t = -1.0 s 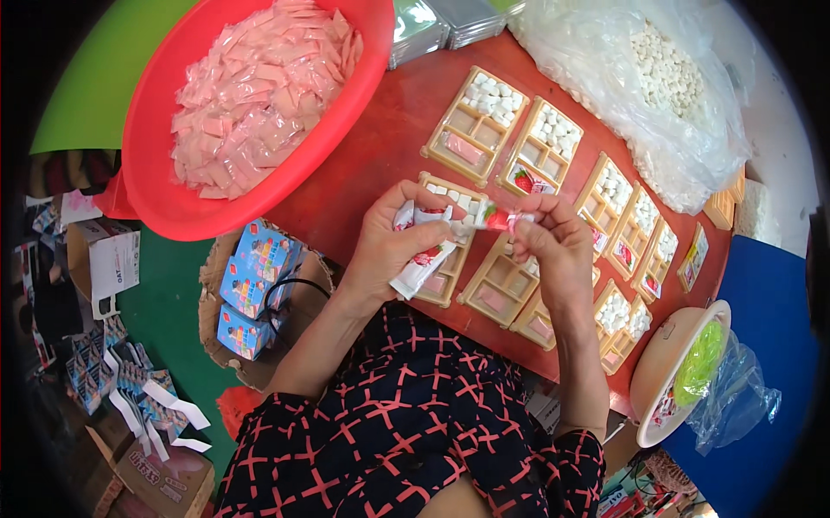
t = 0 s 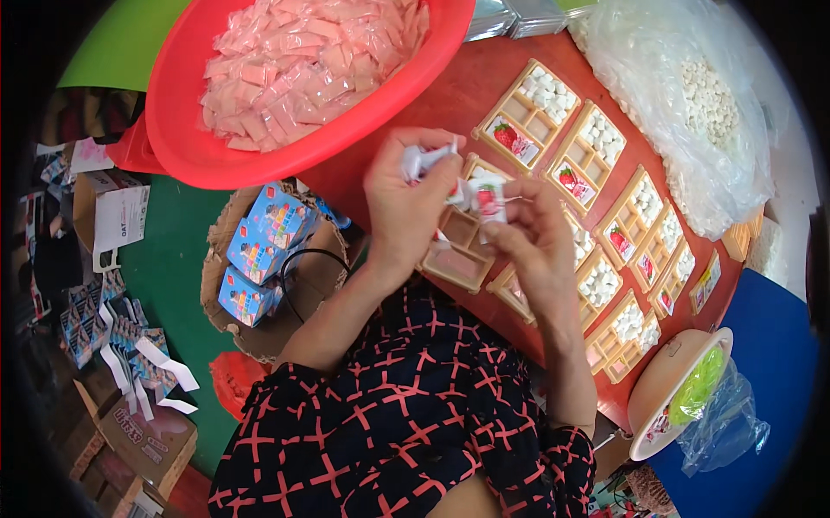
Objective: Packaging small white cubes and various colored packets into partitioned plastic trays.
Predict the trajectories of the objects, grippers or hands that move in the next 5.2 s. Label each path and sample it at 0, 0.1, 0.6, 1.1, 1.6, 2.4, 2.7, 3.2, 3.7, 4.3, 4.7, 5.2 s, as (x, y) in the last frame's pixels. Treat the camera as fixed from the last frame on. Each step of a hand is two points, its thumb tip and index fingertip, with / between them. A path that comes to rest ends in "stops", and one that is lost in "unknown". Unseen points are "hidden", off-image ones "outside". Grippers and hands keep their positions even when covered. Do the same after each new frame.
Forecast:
bunch of strawberry sachets: (431, 168) (410, 172) (394, 203) (421, 202) (483, 219) (457, 208) (536, 261) (577, 296) (548, 267) (590, 323) (612, 328) (598, 356)
strawberry sachet: (489, 203) (504, 219) (460, 255) (456, 269) stops
strawberry sachet: hidden hidden hidden hidden (504, 251) (526, 294) stops
strawberry sachet: hidden hidden hidden hidden hidden hidden hidden (589, 312) (569, 328) (564, 328) stops
left hand: (451, 158)/(442, 139) (427, 158)/(419, 141) (406, 193)/(402, 172) (434, 197)/(434, 177) (495, 220)/(499, 203) (473, 210)/(478, 194) (555, 260)/(557, 251) (588, 294)/(590, 289) (554, 264)/(567, 245) (609, 333)/(615, 323) (637, 315)/(631, 313) (601, 368)/(602, 361)
right hand: (486, 229)/(494, 191) (506, 239)/(506, 221) (479, 268)/(480, 258) (474, 275)/(487, 251) (513, 249)/(516, 246) (545, 300)/(551, 291) (546, 288)/(552, 274) (564, 308)/(580, 295) (566, 335)/(569, 322) (601, 365)/(608, 363) (584, 372)/(602, 364) (603, 387)/(600, 383)

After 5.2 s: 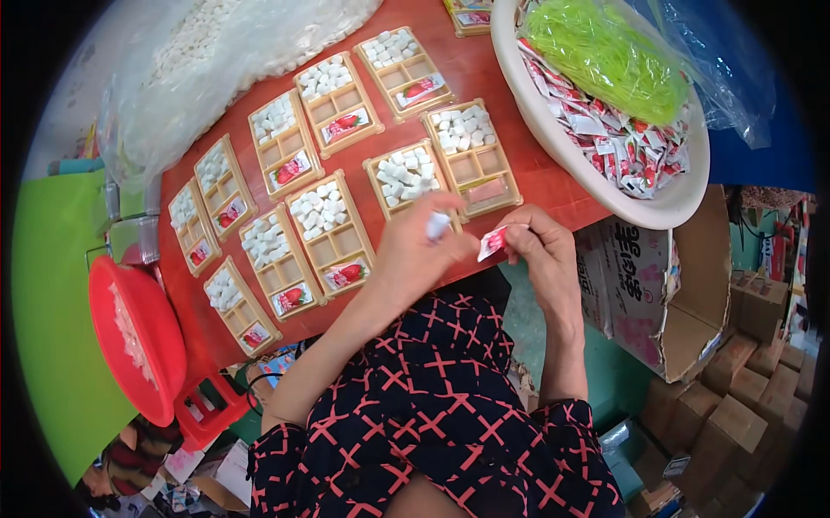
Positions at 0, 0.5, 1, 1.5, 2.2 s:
bunch of strawberry sachets: (437, 225) (443, 203) hidden hidden hidden
strawberry sachet: (495, 241) (490, 193) (490, 193) (490, 193) hidden
left hand: (461, 225)/(456, 219) (462, 211)/(453, 185) (646, 201)/(643, 84) (273, 206)/(274, 211) (205, 260)/(190, 252)
right hand: (509, 227)/(500, 229) (519, 195)/(525, 186) (662, 164)/(665, 171) (454, 138)/(449, 127) (189, 94)/(172, 85)

